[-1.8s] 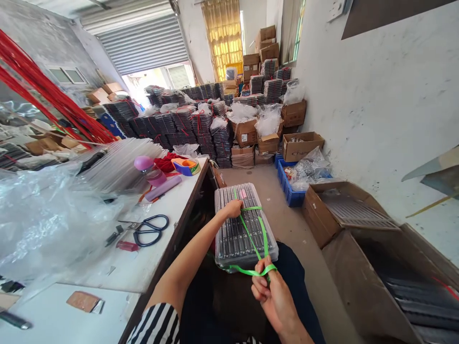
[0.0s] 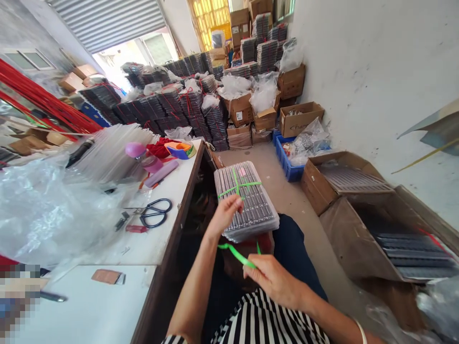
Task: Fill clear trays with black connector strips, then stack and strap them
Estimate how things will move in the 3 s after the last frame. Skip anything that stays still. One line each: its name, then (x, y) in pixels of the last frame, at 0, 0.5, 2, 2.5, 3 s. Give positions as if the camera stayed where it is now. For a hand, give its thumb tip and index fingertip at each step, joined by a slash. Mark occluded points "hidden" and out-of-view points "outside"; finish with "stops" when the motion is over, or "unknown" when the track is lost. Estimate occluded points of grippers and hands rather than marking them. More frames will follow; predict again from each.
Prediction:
green plastic strap: (237, 191) (237, 202) (242, 204) stops
left hand: (241, 197)/(243, 207) (249, 221)/(249, 234) (244, 209)/(248, 216) (255, 218)/(254, 220) (251, 218)/(252, 219)
right hand: (245, 266)/(245, 281) (237, 212)/(237, 202) (254, 238)/(255, 239) (274, 231)/(275, 220) (254, 231)/(248, 232)

